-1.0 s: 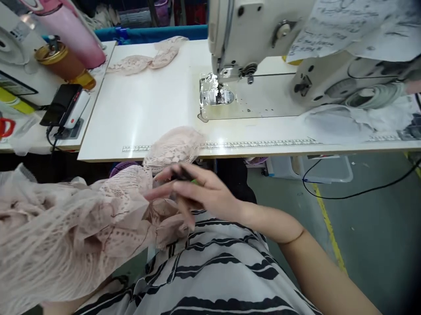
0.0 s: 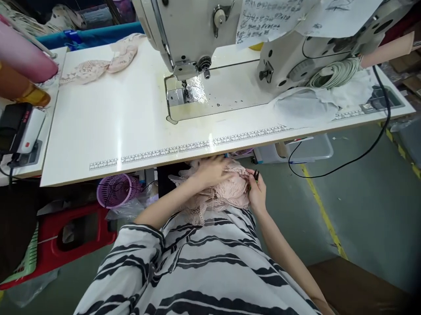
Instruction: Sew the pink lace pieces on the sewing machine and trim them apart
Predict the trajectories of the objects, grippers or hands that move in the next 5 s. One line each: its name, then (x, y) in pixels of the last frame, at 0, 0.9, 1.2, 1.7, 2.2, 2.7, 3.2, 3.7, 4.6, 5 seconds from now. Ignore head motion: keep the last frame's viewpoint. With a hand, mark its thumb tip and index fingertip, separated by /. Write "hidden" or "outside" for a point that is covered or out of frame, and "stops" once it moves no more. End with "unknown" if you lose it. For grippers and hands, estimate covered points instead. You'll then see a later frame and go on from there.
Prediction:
green and black thread snips: (255, 176) (256, 166) (255, 161) (245, 162) (288, 167) (275, 166) (260, 163) (238, 159) (164, 178) (155, 179)
large bundle of pink lace pieces: (222, 186) (218, 182) (221, 182) (214, 182) (217, 182) (212, 177) (183, 172) stops
chain of sewn pink lace pieces: (107, 64) (107, 64) (107, 64) (107, 64) (107, 64) (107, 64) (102, 62) (150, 120) (148, 118) (141, 117)
left hand: (235, 173)/(231, 161) (191, 188)/(203, 180) (203, 201)/(206, 180) (191, 170)/(195, 163) (185, 168)/(190, 166) (185, 190)/(200, 180) (110, 69)/(106, 68) (140, 206)/(148, 210) (152, 179)/(162, 186) (152, 181)/(162, 189)
right hand: (249, 174)/(246, 171) (252, 163)/(249, 162) (250, 159)/(248, 163) (234, 165)/(236, 161) (274, 160)/(275, 162) (264, 161)/(264, 161) unknown

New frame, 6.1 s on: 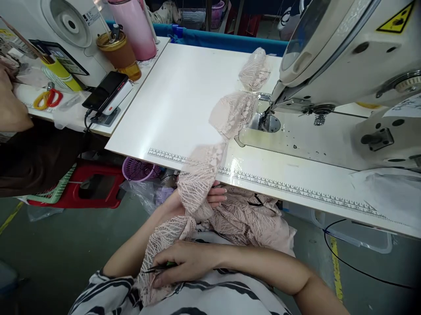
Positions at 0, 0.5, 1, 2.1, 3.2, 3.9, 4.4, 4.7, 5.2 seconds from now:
green and black thread snips: (162, 267) (170, 259) (209, 195) (175, 231) (194, 191) (192, 190) (205, 174) (170, 252) (171, 263)
chain of sewn pink lace pieces: (220, 144) (224, 129) (218, 122) (216, 123) (206, 124) (205, 120) (208, 117) (211, 122) (210, 123)
small bunch of pink lace pieces: hidden hidden (185, 211) hidden (168, 226) (169, 224) (173, 217) (177, 209) (189, 194)
left hand: (207, 184)/(219, 190) (218, 147)/(229, 152) (198, 210)/(198, 210) unknown
right hand: (152, 293)/(157, 285) (160, 279)/(162, 275) (215, 194)/(204, 196) (169, 238)/(169, 237) (194, 190)/(195, 203) (191, 188)/(194, 201) (211, 172)/(200, 169) (164, 263)/(162, 263) (163, 287)/(159, 276)

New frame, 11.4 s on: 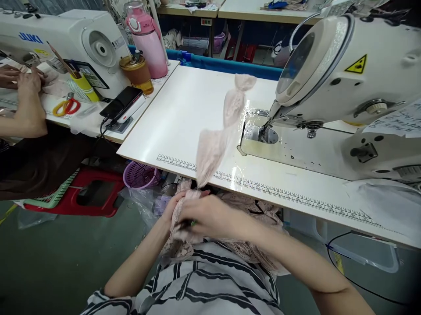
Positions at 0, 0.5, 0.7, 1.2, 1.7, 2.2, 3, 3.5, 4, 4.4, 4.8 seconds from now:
green and black thread snips: (186, 224) (192, 259) (210, 199) (196, 197) (212, 162) (167, 263) (204, 202) (218, 184) (171, 272) (223, 252) (215, 202)
chain of sewn pink lace pieces: (224, 129) (216, 126) (214, 129) (213, 131) (216, 127) (220, 137) (218, 136) (220, 130) (229, 143) (233, 132) (232, 132)
small bunch of pink lace pieces: (182, 219) (183, 217) (177, 221) (176, 225) (177, 224) (189, 209) (179, 228) (176, 223) (182, 221) (188, 219) (188, 224)
left hand: (192, 193)/(200, 191) (193, 197)/(192, 208) (186, 201)/(186, 216) (184, 206)/(195, 207) (183, 215)/(185, 207) (194, 192)/(206, 192) (185, 224)/(196, 218) (183, 211)/(178, 210) unknown
right hand: (184, 225)/(177, 226) (179, 280)/(170, 267) (213, 200)/(200, 205) (192, 195)/(186, 201) (210, 163)/(204, 159) (161, 273)/(159, 278) (199, 198)/(191, 203) (211, 183)/(198, 173) (164, 287)/(161, 291) (213, 261)/(196, 262) (213, 199)/(206, 208)

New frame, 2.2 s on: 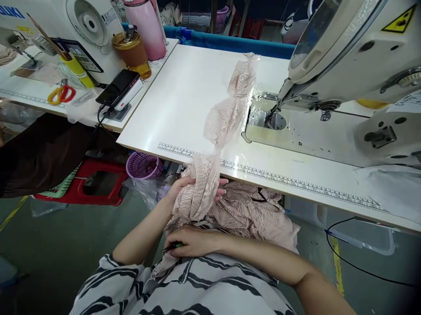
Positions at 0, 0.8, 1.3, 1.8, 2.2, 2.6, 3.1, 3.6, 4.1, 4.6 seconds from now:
green and black thread snips: (173, 247) (208, 189) (222, 172) (177, 254) (228, 237) (219, 189) (215, 188) (211, 184) (221, 157) (169, 257)
chain of sewn pink lace pieces: (225, 121) (223, 119) (225, 114) (235, 126) (239, 114) (238, 115) (237, 116) (236, 117) (238, 107) (238, 116)
small bunch of pink lace pieces: (193, 196) (183, 215) (180, 210) (186, 208) (192, 206) (192, 210) (192, 215) (192, 219) (187, 212) hidden
left hand: (198, 180)/(209, 179) (189, 211)/(199, 205) (187, 199)/(182, 198) unknown
right hand: (167, 256)/(166, 259) (203, 185)/(195, 191) (214, 170)/(201, 161) (170, 267)/(168, 271) (218, 245)/(201, 246) (217, 186)/(210, 195) (216, 186)/(208, 193) (210, 182)/(203, 189) (216, 162)/(211, 161) (163, 277)/(158, 267)

